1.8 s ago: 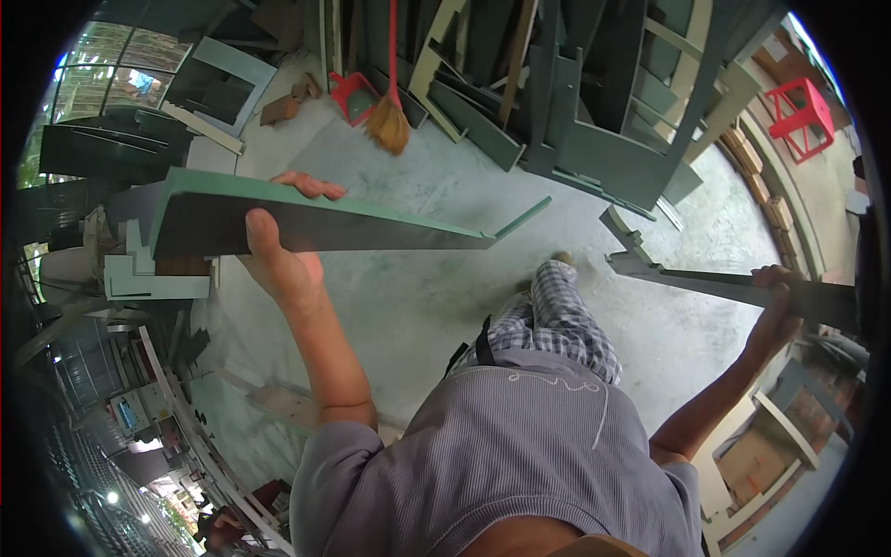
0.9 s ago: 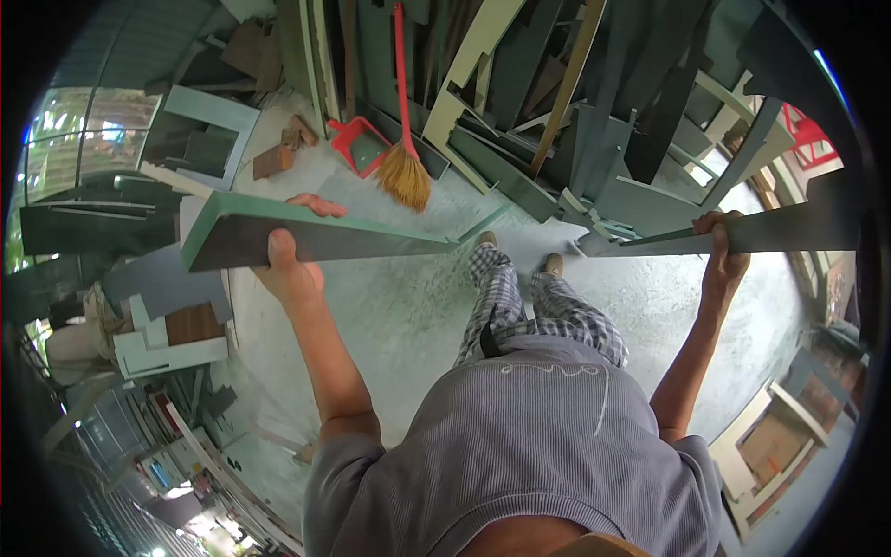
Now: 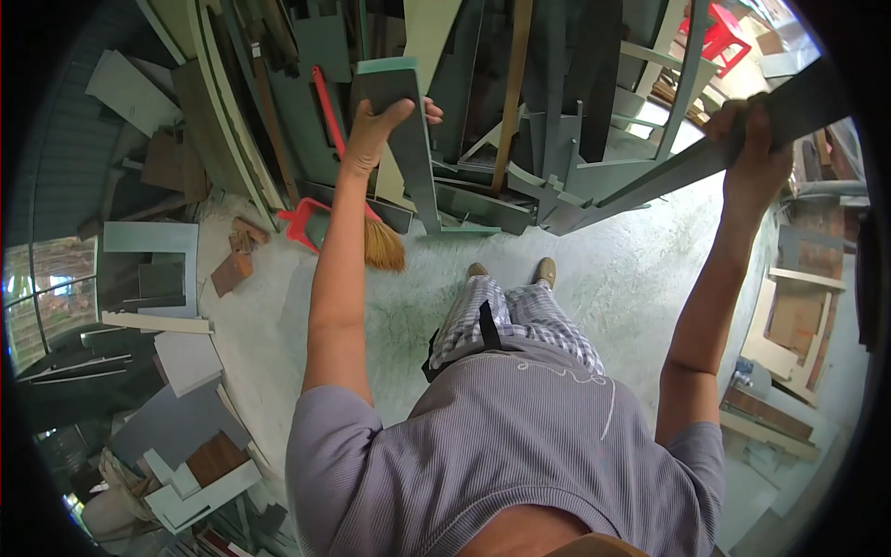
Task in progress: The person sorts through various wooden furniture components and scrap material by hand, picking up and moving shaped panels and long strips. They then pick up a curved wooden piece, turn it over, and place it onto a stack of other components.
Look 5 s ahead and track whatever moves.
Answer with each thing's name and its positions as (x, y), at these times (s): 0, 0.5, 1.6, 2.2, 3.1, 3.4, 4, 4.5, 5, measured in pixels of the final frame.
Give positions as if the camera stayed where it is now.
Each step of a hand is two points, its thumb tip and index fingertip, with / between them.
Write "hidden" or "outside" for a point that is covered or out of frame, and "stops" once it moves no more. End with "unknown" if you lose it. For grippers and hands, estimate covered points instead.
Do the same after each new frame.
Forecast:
dark L-shaped strip with green edges: (414, 160) (388, 154) (414, 69) (425, 64) (478, 190) (478, 190) hidden hidden hidden
long dark notched strip: (682, 167) (620, 115) (549, 45) (547, 50) (547, 50) (547, 50) hidden hidden hidden
left hand: (415, 103)/(426, 103) (366, 92)/(375, 83) outside/(368, 8) (416, 7)/(397, 21) (740, 118)/(720, 103) (791, 253)/(782, 233) (794, 358)/(793, 345) (798, 399)/(799, 389) (798, 427)/(799, 420)
right hand: (752, 99)/(740, 104) (675, 16)/(657, 36) outside (604, 282)/(610, 288) (768, 174)/(767, 175) (792, 272)/(790, 269) (793, 373)/(791, 371) (793, 412)/(791, 413) (794, 437)/(793, 439)

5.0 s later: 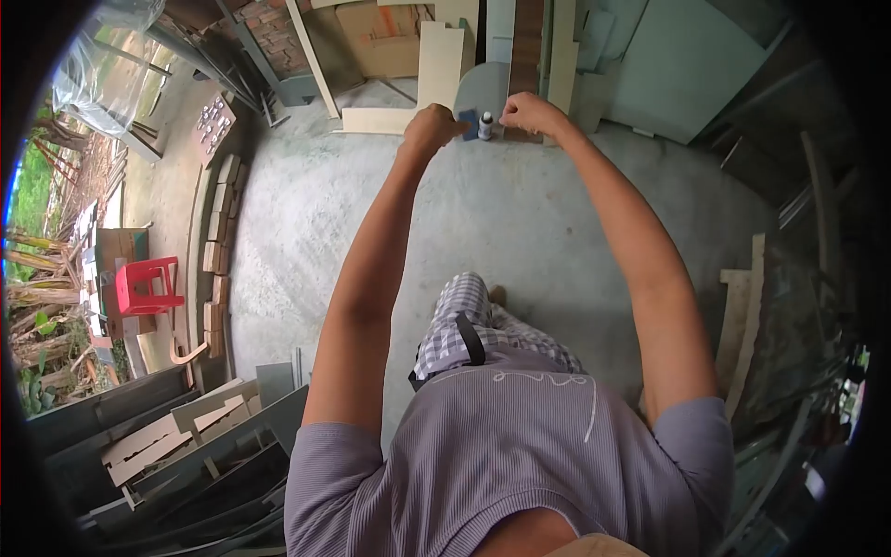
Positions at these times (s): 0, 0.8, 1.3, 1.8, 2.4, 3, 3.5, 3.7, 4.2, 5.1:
short cream notched panel: hidden (539, 32) (539, 32) (532, 24) (537, 13) (527, 22) (548, 19) (526, 16) (408, 155) (356, 534)
long cream panel with green edges: (564, 56) (564, 56) (553, 5) (552, 4) (618, 10) (620, 16) (595, 7) outside (484, 27) (188, 329)
left hand: (467, 129)/(447, 135) outside outside outside outside outside outside (610, 11)/(590, 10) (559, 272)/(530, 282) outside
right hand: (501, 124)/(509, 123) outside outside outside outside outside outside outside (541, 49)/(516, 46) (214, 404)/(216, 394)

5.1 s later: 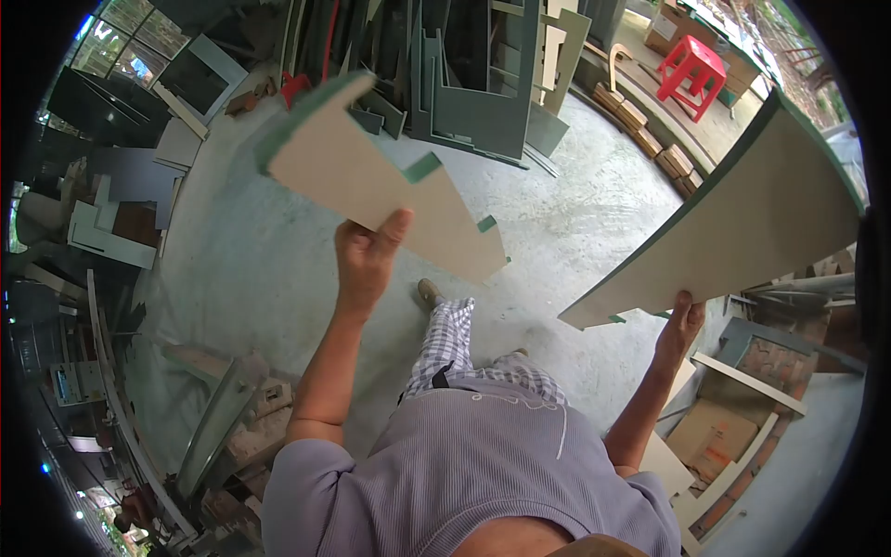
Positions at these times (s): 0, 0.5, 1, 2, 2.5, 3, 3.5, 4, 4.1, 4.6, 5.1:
short cream notched panel: (387, 192) (259, 97) (258, 35) outside outside outside (399, 1) stops
long cream panel with green edges: (717, 244) (531, 48) outside outside outside outside outside stops
left hand: (402, 213)/(402, 214) (233, 70)/(239, 69) (237, 1)/(243, 5) outside outside outside outside outside outside outside (605, 135)/(584, 139)
right hand: (686, 288)/(680, 274) (537, 54)/(547, 62) (419, 0)/(427, 5) outside outside outside outside outside outside (461, 1)/(468, 8) (610, 179)/(609, 189)

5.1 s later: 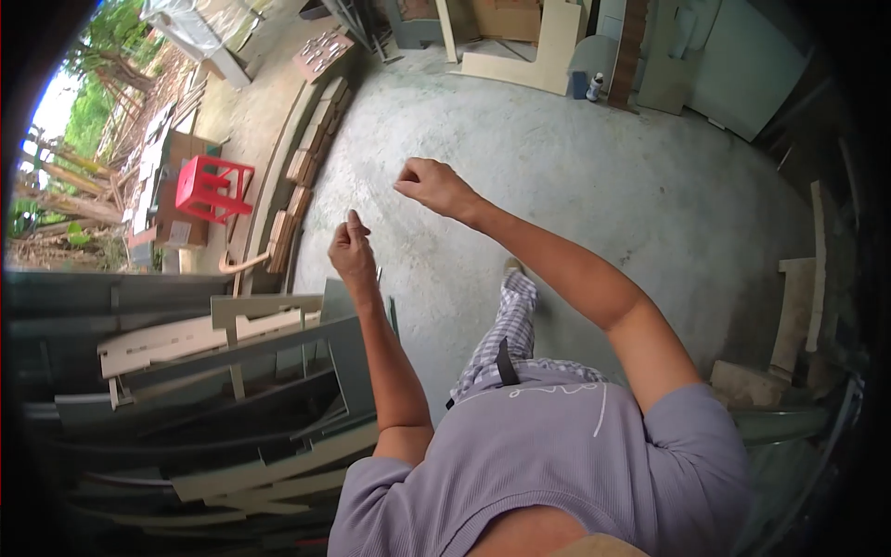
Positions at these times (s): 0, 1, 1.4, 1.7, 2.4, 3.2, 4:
brown wood-grain plank: (628, 49) (628, 49) (628, 49) (628, 49) (628, 49) outside outside
gray panel with curved cutouts: (668, 56) (668, 56) (668, 56) (668, 56) (668, 56) outside outside
left hand: (351, 211)/(366, 233) outside outside outside outside outside outside
right hand: (400, 183)/(407, 182) outside outside outside outside outside outside/(717, 2)

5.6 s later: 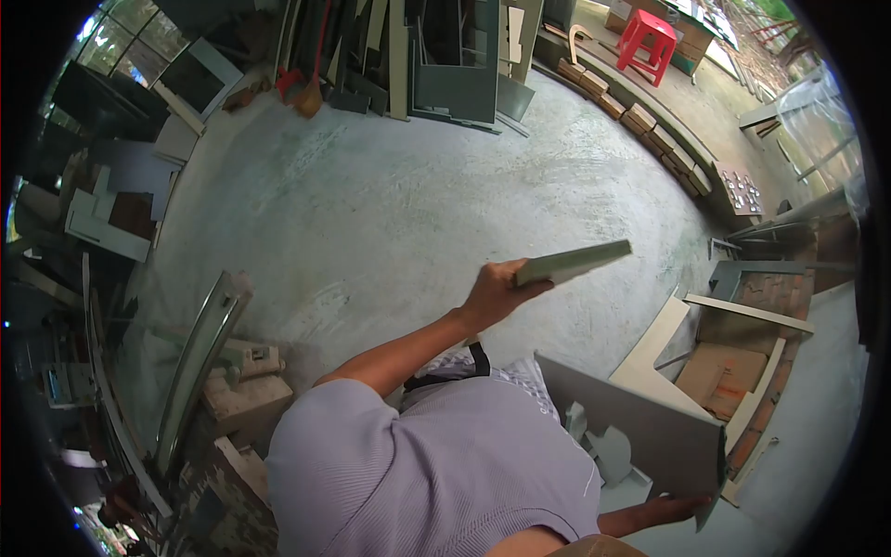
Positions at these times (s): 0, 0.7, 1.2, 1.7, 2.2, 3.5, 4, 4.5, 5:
brown wood-grain plank: (557, 267) (405, 127) (449, 52) (481, 9) (488, 9) (545, 16) (529, 8) (502, 4) (534, 20)
gray panel with curved cutouts: (643, 429) (630, 170) (634, 65) (634, 25) (605, 3) outside (557, 46) stops
left hand: (549, 288)/(545, 271) (423, 38)/(415, 49) outside outside outside outside outside outside outside
right hand: (696, 493)/(706, 498) (694, 126)/(697, 144) (668, 6)/(675, 20) outside outside outside outside (626, 28)/(627, 35) (622, 4)/(623, 10)

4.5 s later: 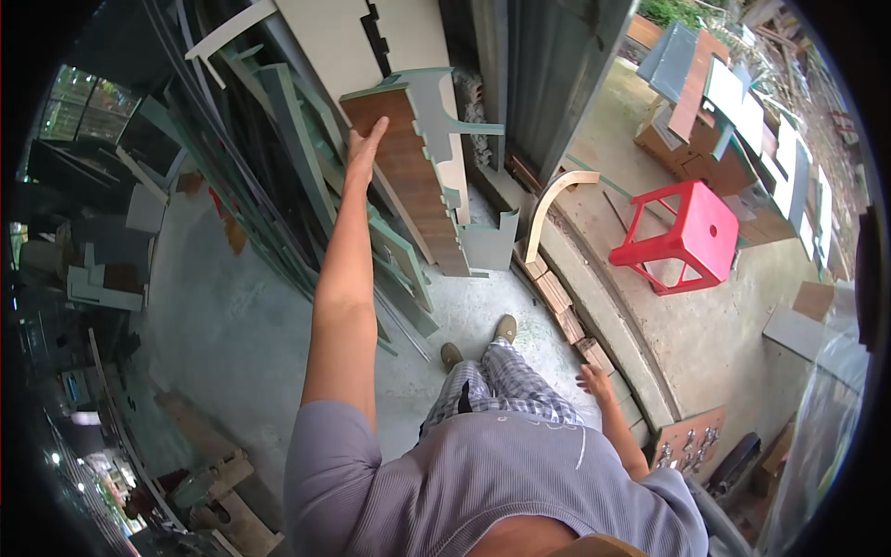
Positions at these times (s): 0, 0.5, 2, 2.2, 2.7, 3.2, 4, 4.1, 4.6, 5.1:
brown wood-grain plank: (408, 178) (472, 217) stops
left hand: (389, 120)/(369, 119) (508, 239)/(496, 241) outside outside outside outside outside outside outside outside
right hand: (583, 365)/(582, 368) (598, 343)/(597, 344) outside outside outside outside outside outside outside outside

